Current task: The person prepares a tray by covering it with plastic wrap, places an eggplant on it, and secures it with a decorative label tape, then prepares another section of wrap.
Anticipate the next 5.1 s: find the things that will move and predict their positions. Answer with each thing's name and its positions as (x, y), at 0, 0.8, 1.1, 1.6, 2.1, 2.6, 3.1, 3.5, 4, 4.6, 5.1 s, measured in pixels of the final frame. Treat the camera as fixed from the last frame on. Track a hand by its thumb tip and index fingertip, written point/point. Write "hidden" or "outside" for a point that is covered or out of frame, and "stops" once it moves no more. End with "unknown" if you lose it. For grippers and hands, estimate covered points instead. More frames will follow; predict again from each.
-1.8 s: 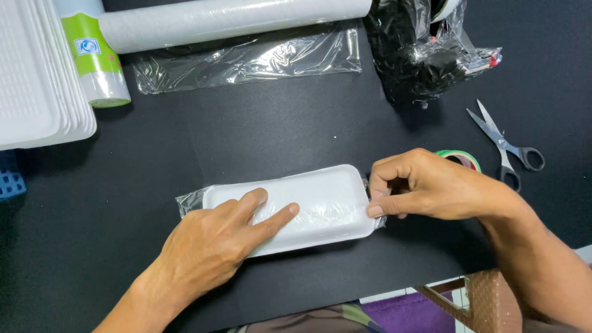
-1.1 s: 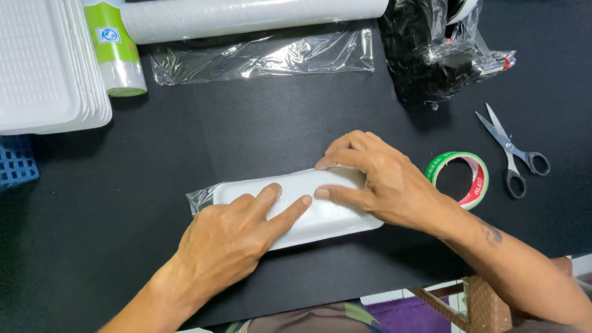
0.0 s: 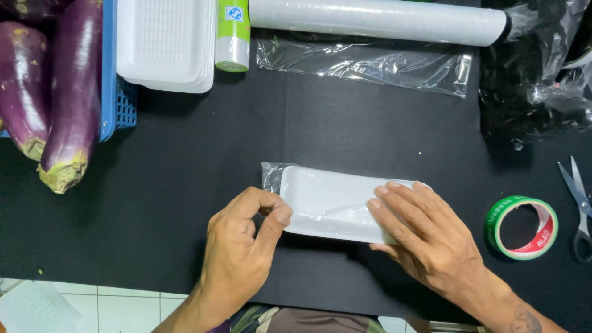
white foam tray with eggplant in plastic wrap: (352, 207) (354, 205) (356, 204) (356, 204) (360, 208) (356, 204) (360, 210) (347, 204) (366, 195) (353, 222) (337, 194)
left hand: (284, 208)/(282, 221) (301, 194)/(298, 191) (303, 200)/(293, 184) (304, 195)/(295, 203) (303, 194)/(296, 201) (300, 181)/(287, 185) (308, 221)/(311, 225) (325, 229)/(325, 202) (313, 169)/(306, 176) (335, 163)/(387, 195) (301, 126)/(378, 168)
right hand: (370, 244)/(374, 204) (370, 240)/(373, 202) (370, 240)/(372, 203) (368, 240)/(371, 203) (303, 213)/(310, 202) (307, 203)/(320, 202) (302, 204)/(312, 167) (357, 247)/(344, 219) (444, 164)/(414, 167) (353, 92)/(350, 133) (374, 112)/(360, 98)

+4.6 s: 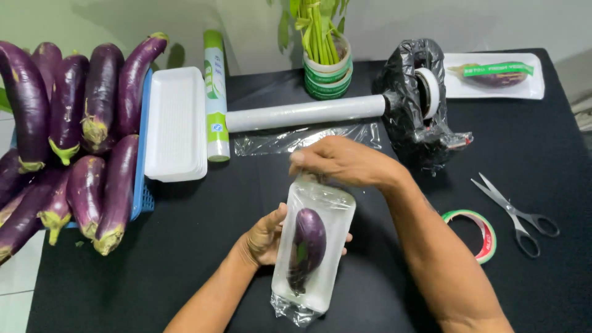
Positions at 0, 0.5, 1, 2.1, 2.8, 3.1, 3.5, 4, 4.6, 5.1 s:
white foam tray with eggplant in plastic wrap: (313, 246) (298, 228) (309, 247) (298, 240) (295, 233) (297, 234) (299, 238) (297, 238) (304, 250) (300, 239)
left hand: (288, 203)/(337, 223) (264, 185)/(331, 207) (282, 201)/(345, 231) (271, 197)/(341, 226) (270, 196)/(337, 217) (272, 195)/(336, 208) (275, 199)/(342, 224) (271, 198)/(342, 227) (288, 213)/(350, 258) (276, 200)/(344, 220)
right hand: (287, 156)/(298, 184) (306, 166)/(300, 161) (308, 139)/(312, 154) (326, 179)/(323, 182) (317, 173)/(327, 173) (300, 191)/(315, 185) (296, 171)/(308, 182) (304, 174)/(320, 184) (302, 183)/(305, 189) (304, 203)/(315, 186)

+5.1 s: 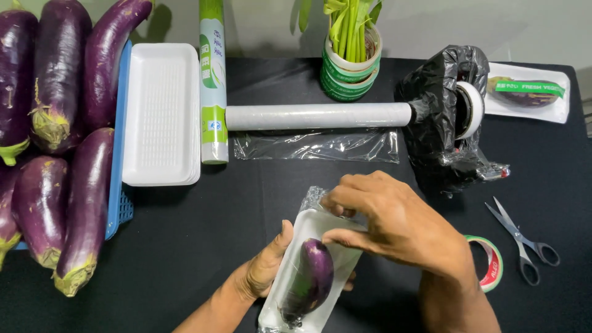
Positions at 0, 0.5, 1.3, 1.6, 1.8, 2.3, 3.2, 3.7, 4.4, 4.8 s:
white foam tray with eggplant in plastic wrap: (311, 274) (311, 265) (310, 273) (313, 276) (317, 276) (327, 287) (319, 286) (313, 285) (312, 288) (296, 275)
left hand: (283, 223)/(354, 244) (295, 219)/(314, 190) (298, 218)/(322, 203) (309, 224)/(329, 218) (311, 235)/(331, 221) (334, 301)/(351, 260) (302, 247)/(314, 269) (300, 230)/(297, 251) (297, 231)/(309, 230) (273, 213)/(282, 220)
right hand: (322, 239)/(335, 216) (324, 219)/(326, 196) (312, 203)/(329, 197) (321, 198)/(342, 211) (322, 196)/(352, 210) (329, 206)/(360, 224) (316, 218)/(336, 233) (306, 214)/(328, 225) (290, 233)/(297, 237) (317, 221)/(299, 214)

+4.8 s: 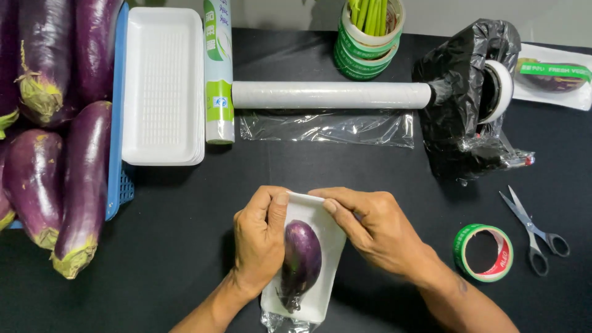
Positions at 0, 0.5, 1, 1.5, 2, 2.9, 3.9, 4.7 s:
white foam tray with eggplant in plastic wrap: (303, 259) (308, 250) (310, 254) (311, 257) (318, 246) (315, 241) (314, 266) (333, 281)
left hand: (281, 195)/(290, 203) (315, 218)/(298, 175) (267, 189)/(290, 195) (266, 186)/(290, 200) (325, 237)/(308, 191) (319, 233)/(308, 195) (304, 213)/(319, 209) (344, 301)/(302, 173)
right hand: (328, 205)/(307, 197) (322, 182)/(349, 210) (318, 178)/(335, 207) (319, 179)/(346, 208) (335, 164)/(357, 193) (538, 143)/(519, 157) (413, 224)/(402, 239) (352, 246)/(357, 261)

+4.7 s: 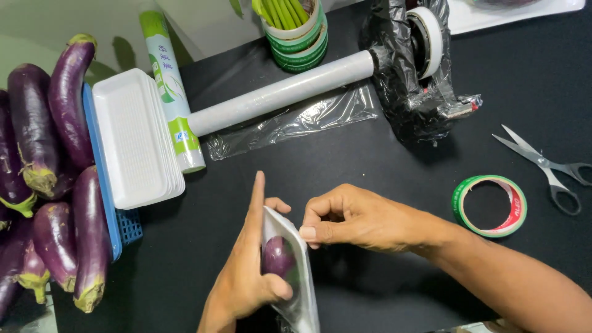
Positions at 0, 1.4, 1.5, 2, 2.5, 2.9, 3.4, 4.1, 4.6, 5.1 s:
white foam tray with eggplant in plastic wrap: (289, 274) (307, 227) (307, 224) (309, 238) (316, 239) (316, 237) (343, 277) (368, 277) (287, 216) (300, 245)
left hand: (276, 293)/(258, 177) (341, 227)/(273, 154) (317, 220)/(289, 150) (278, 212)/(351, 183) (291, 215)/(351, 184) (289, 212)/(347, 181) outside/(343, 194) outside/(316, 197) (220, 225)/(252, 197) (267, 249)/(344, 244)
right hand: (301, 236)/(317, 249) (335, 234)/(327, 211) (351, 247)/(329, 218) (448, 89)/(444, 99) (465, 114)/(466, 131) (458, 116)/(458, 130) (415, 220)/(414, 238) (349, 242)/(353, 206) (363, 203)/(313, 185) (325, 125)/(292, 170)

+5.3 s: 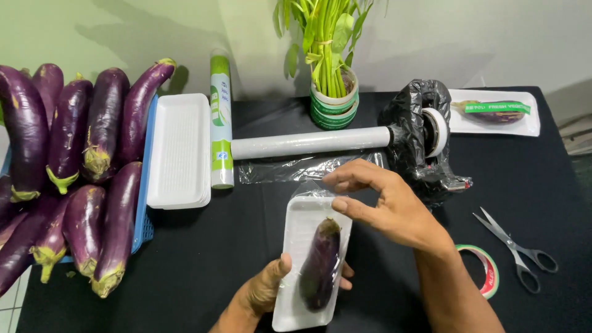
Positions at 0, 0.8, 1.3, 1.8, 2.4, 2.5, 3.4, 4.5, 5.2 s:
white foam tray with eggplant in plastic wrap: (313, 264) (318, 269) (313, 278) (310, 273) (309, 277) (310, 278) (308, 267) (296, 263) (297, 258)
left hand: (285, 259)/(345, 255) (292, 270)/(346, 270) (285, 265)/(347, 286) (275, 260)/(341, 270) (278, 256)/(338, 285) (276, 256)/(339, 289) (270, 256)/(335, 270) (288, 212)/(296, 199) (277, 200)/(267, 169)
right hand: (334, 202)/(324, 183) (328, 227)/(334, 205) (351, 250)/(351, 229) (362, 206)/(347, 193) (349, 221)/(356, 228) (349, 226)/(349, 223) (354, 211)/(356, 214) (323, 212)/(324, 207) (327, 202)/(331, 205)

